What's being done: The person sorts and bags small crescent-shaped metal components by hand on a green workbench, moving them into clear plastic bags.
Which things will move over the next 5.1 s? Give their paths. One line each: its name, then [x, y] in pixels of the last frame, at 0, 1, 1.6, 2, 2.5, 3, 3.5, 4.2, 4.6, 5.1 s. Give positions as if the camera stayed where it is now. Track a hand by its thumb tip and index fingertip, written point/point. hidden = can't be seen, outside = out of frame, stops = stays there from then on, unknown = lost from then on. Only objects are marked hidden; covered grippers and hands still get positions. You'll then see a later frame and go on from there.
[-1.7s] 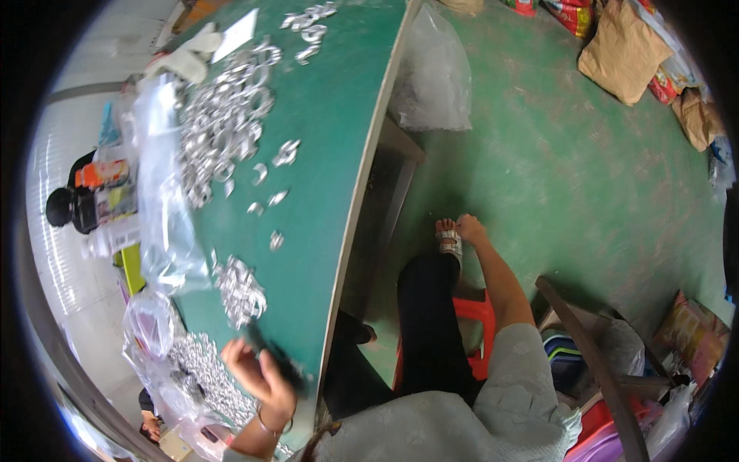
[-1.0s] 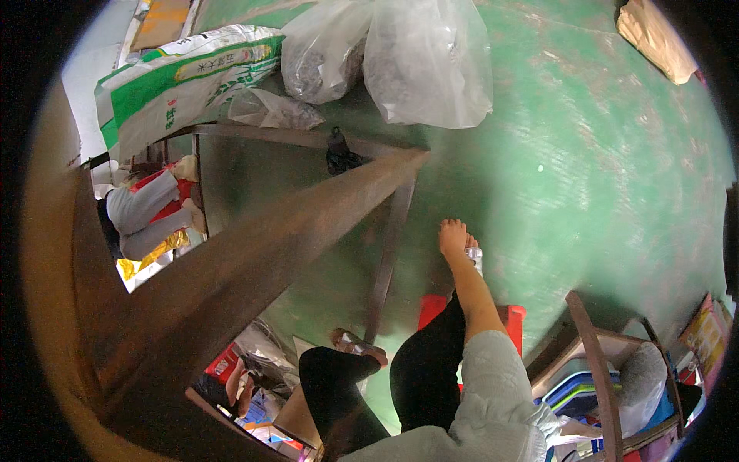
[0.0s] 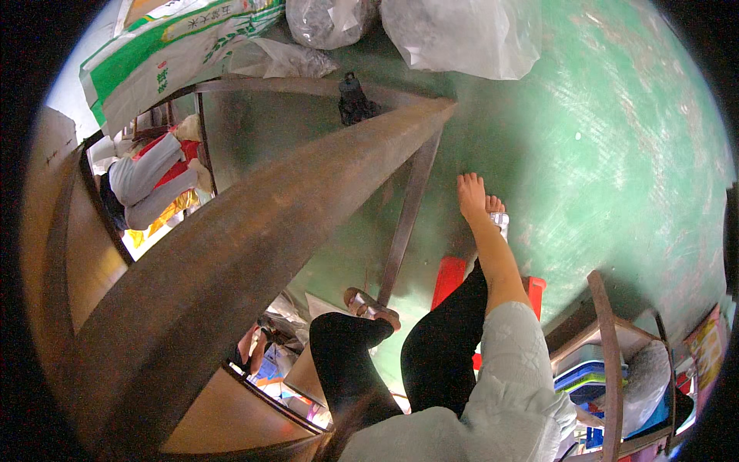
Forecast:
red plastic stool: [479, 306] [479, 306] [496, 324] [495, 331] [469, 319] stops
left hand: [251, 428]/[226, 415] [260, 439]/[235, 427] [253, 440]/[229, 425] [250, 442]/[224, 427] [248, 451]/[222, 437] [234, 431]/[212, 420] [230, 414]/[209, 403] [232, 413]/[211, 401] [234, 412]/[212, 399] [244, 433]/[220, 417]
right hand: [462, 188]/[461, 186] [466, 192]/[469, 189] [498, 355]/[500, 348] [502, 363]/[504, 357] [461, 240]/[464, 238] [434, 268]/[436, 269] [423, 260]/[418, 263] [427, 256]/[424, 258] [426, 258]/[424, 260] [426, 244]/[423, 245]

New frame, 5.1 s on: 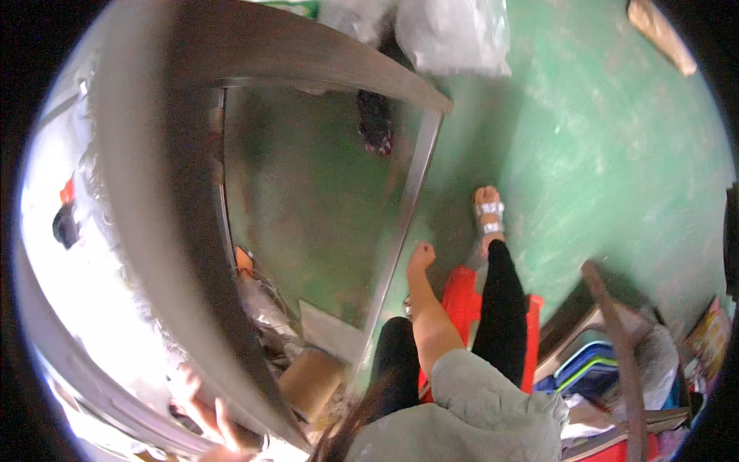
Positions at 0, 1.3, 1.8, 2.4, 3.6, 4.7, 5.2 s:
small silver metal ring: hidden hidden hidden [351, 449] [305, 459] [268, 445] [269, 442]
single crescent-shaped metal piece: hidden [274, 435] [269, 411] [294, 420] [290, 445] stops
left hand: [219, 385]/[197, 361] [318, 441]/[335, 460] [353, 443]/[349, 433] [338, 450]/[336, 435] [291, 459]/[288, 441] [272, 448]/[269, 438] [273, 445]/[268, 433]
right hand: [420, 241]/[417, 242] outside/[285, 461] [285, 410]/[270, 406] [293, 423]/[286, 422] [309, 457]/[301, 458] [271, 448]/[264, 447] [271, 444]/[263, 442]

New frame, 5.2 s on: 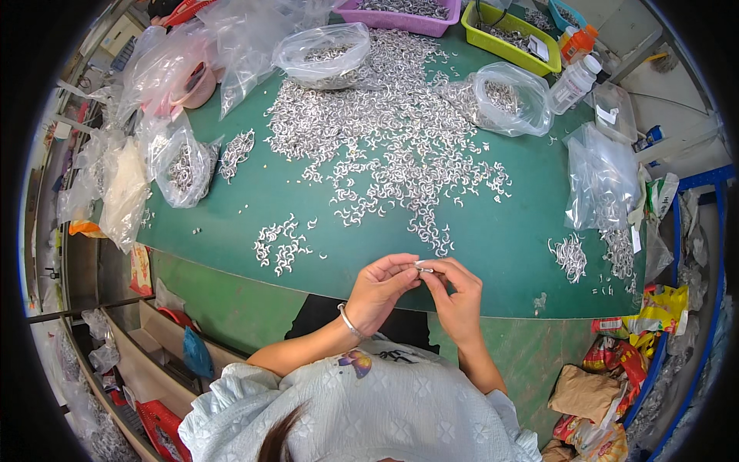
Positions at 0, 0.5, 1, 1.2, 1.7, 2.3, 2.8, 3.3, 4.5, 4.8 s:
small silver metal ring: [423, 269] [419, 268] [421, 269] [424, 267] [424, 264] [520, 98] hidden hidden hidden hidden
handful of crescent-shaped metal pieces: [282, 244] [282, 244] [282, 244] [282, 244] [282, 244] [282, 244] [282, 244] [284, 233] [292, 275] [296, 283]
left hand: [409, 271]/[416, 257] [410, 271]/[414, 252] [412, 273]/[413, 255] [413, 272]/[415, 254] [413, 268]/[414, 254] [384, 259]/[387, 250] [308, 298]/[294, 278] [300, 247]/[273, 212] [303, 260]/[328, 271] [311, 266]/[325, 270]
right hand: [423, 273]/[422, 262] [425, 273]/[416, 260] [421, 275]/[421, 260] [424, 272]/[425, 262] [424, 269]/[424, 262] [515, 103]/[521, 93] [324, 252]/[315, 220] [280, 239]/[285, 207] [317, 301]/[298, 282] [310, 319]/[288, 302]

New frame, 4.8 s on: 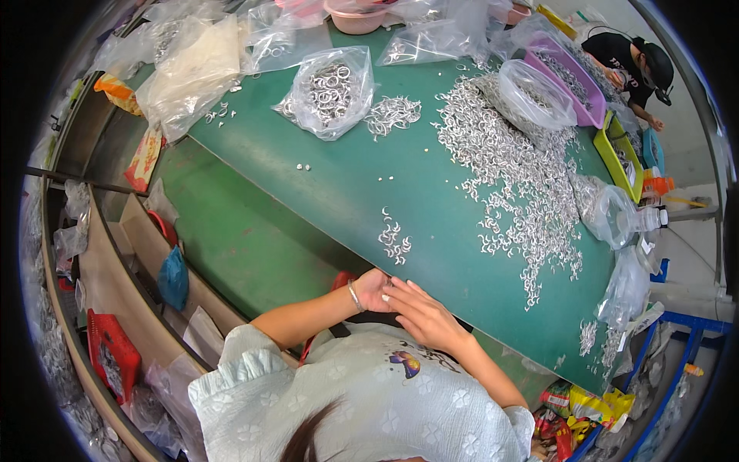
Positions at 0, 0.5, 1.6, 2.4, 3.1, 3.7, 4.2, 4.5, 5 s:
handful of crescent-shaped metal pieces: [396, 277] [403, 293] [407, 283] [456, 255] [492, 140] [491, 101] [455, 168] [463, 176] [464, 170]
left hand: [395, 260]/[417, 272] [407, 260]/[434, 290] [410, 257]/[438, 264] [453, 226]/[472, 233] [490, 124]/[504, 122] [498, 80]/[504, 90] [459, 148]/[464, 162] [468, 156]/[473, 170] [469, 151]/[476, 165]
right hand: [399, 318]/[387, 295] [392, 263]/[379, 241] [469, 286]/[452, 282] [508, 300]/[499, 291] [500, 298]/[497, 290] [499, 295]/[497, 288] [537, 106]/[528, 95] [525, 115]/[518, 107] [533, 116]/[526, 106]

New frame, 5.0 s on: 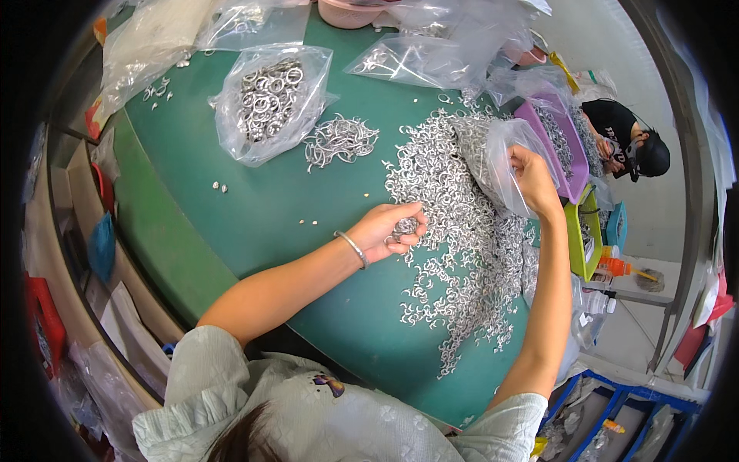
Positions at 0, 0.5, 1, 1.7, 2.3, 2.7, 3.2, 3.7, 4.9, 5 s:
handful of crescent-shaped metal pieces: [405, 228] [405, 227] [395, 225] [386, 221] [383, 220] [383, 220] [382, 220] [380, 218] stops
left hand: [418, 203]/[421, 221] [419, 203]/[422, 221] [410, 200]/[412, 216] [400, 197]/[402, 212] [397, 197]/[399, 211] [398, 196]/[399, 211] [395, 195]/[398, 211] [394, 194]/[397, 210] stops
right hand: [506, 176]/[502, 162] [497, 175]/[500, 158] [504, 165]/[509, 157] [501, 157]/[501, 146] [483, 150]/[485, 140] [487, 154]/[489, 144] [487, 162]/[488, 144] [498, 156]/[500, 141] [471, 156]/[482, 141] [474, 158]/[483, 143]

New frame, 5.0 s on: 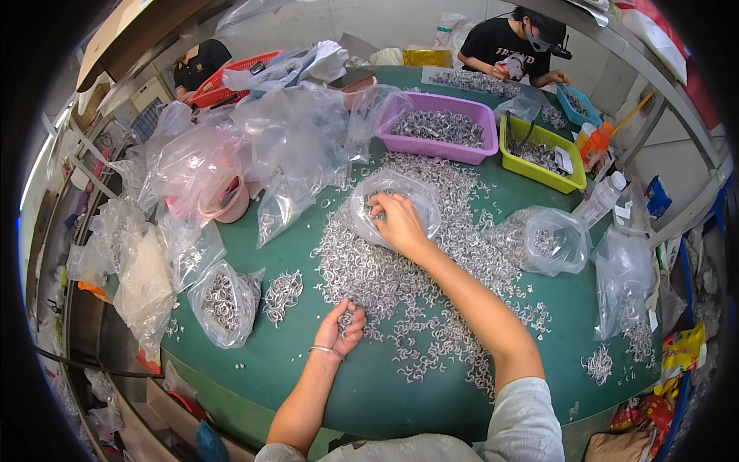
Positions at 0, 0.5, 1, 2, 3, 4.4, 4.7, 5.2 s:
handful of crescent-shaped metal pieces: [344, 321] [343, 320] [343, 320] [347, 320] [349, 321] [382, 202] hidden hidden
clear plastic bag of crescent pieces with rolled rim: [394, 208] [389, 215] [388, 210] [391, 216] [389, 224] [397, 207] stops
left hand: [342, 299]/[349, 308] [342, 298]/[348, 307] [340, 299]/[346, 309] [343, 298]/[352, 308] [345, 298]/[352, 307] [369, 171]/[383, 171] [377, 214]/[382, 201] [412, 242]/[416, 235]
right hand: [377, 221]/[371, 206] [374, 260]/[361, 229] [377, 250]/[368, 232] [372, 255]/[363, 223] [377, 229]/[363, 218] [410, 253]/[396, 238] [430, 254]/[419, 242] [420, 236]/[425, 232]

